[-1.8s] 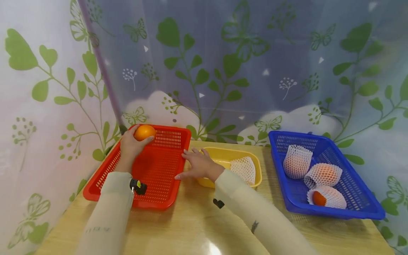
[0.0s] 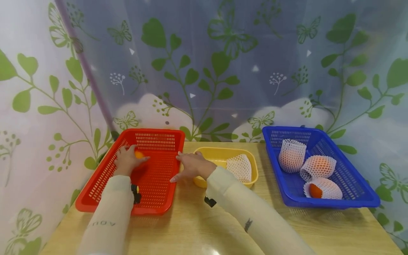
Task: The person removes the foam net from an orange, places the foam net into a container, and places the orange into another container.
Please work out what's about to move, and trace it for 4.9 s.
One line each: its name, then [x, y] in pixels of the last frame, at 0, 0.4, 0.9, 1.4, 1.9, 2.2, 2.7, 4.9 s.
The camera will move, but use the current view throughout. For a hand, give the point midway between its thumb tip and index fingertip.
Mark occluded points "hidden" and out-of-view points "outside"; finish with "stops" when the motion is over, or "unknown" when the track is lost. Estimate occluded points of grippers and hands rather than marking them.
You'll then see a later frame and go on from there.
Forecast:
left hand: [146, 150] [146, 142] [148, 131] [171, 132] [197, 148] unknown
right hand: [175, 166] [175, 165] [180, 161] [204, 166] [244, 170] [263, 170] [278, 171] unknown

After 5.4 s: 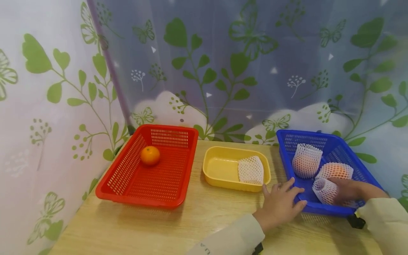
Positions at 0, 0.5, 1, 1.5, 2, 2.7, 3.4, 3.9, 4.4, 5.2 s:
reddish orange: [330, 193] [334, 191] [336, 185] [327, 177] [303, 178] [276, 180] [250, 204] [245, 210] [246, 213] [246, 215]
white foam net: [327, 191] [331, 189] [336, 185] [332, 183] [313, 186] [282, 189] [252, 208] [246, 213] [248, 214] [249, 211]
left hand: [300, 192] [301, 193] [301, 191] [298, 179] [287, 170] [262, 172] [243, 195] [241, 204] stops
right hand: [323, 186] [326, 181] [326, 176] [315, 171] [293, 172] [268, 177] [244, 200] [239, 205] [241, 207] [242, 199]

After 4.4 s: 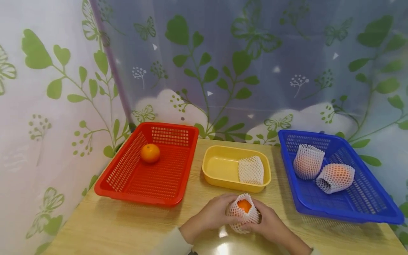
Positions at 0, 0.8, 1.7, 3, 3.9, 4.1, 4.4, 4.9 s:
left hand: [242, 205] [242, 204] [241, 198] stops
right hand: [240, 207] [241, 199] [239, 196] stops

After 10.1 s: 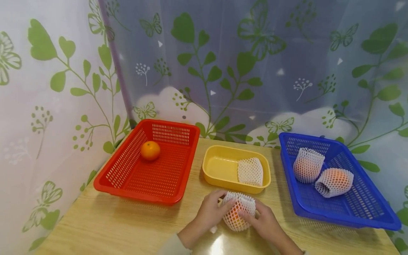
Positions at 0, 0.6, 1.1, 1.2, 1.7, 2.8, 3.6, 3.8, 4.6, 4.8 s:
left hand: [233, 195] [236, 199] [237, 202] [237, 203] [236, 203] [234, 200] [238, 203] [238, 205] [234, 204] [233, 201]

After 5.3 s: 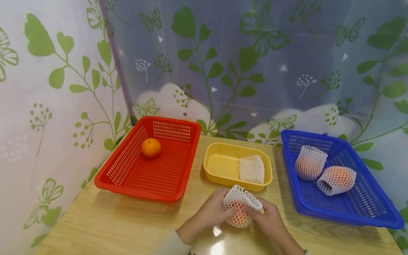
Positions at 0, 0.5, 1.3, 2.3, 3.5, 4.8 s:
white foam net: [241, 205] [242, 205] [242, 199] [254, 189] [241, 152] [242, 162]
left hand: [236, 198] [240, 200] [235, 197] [243, 204] [243, 207] [242, 207]
right hand: [242, 199] [244, 197] [247, 193] [264, 178] [249, 146] [250, 149]

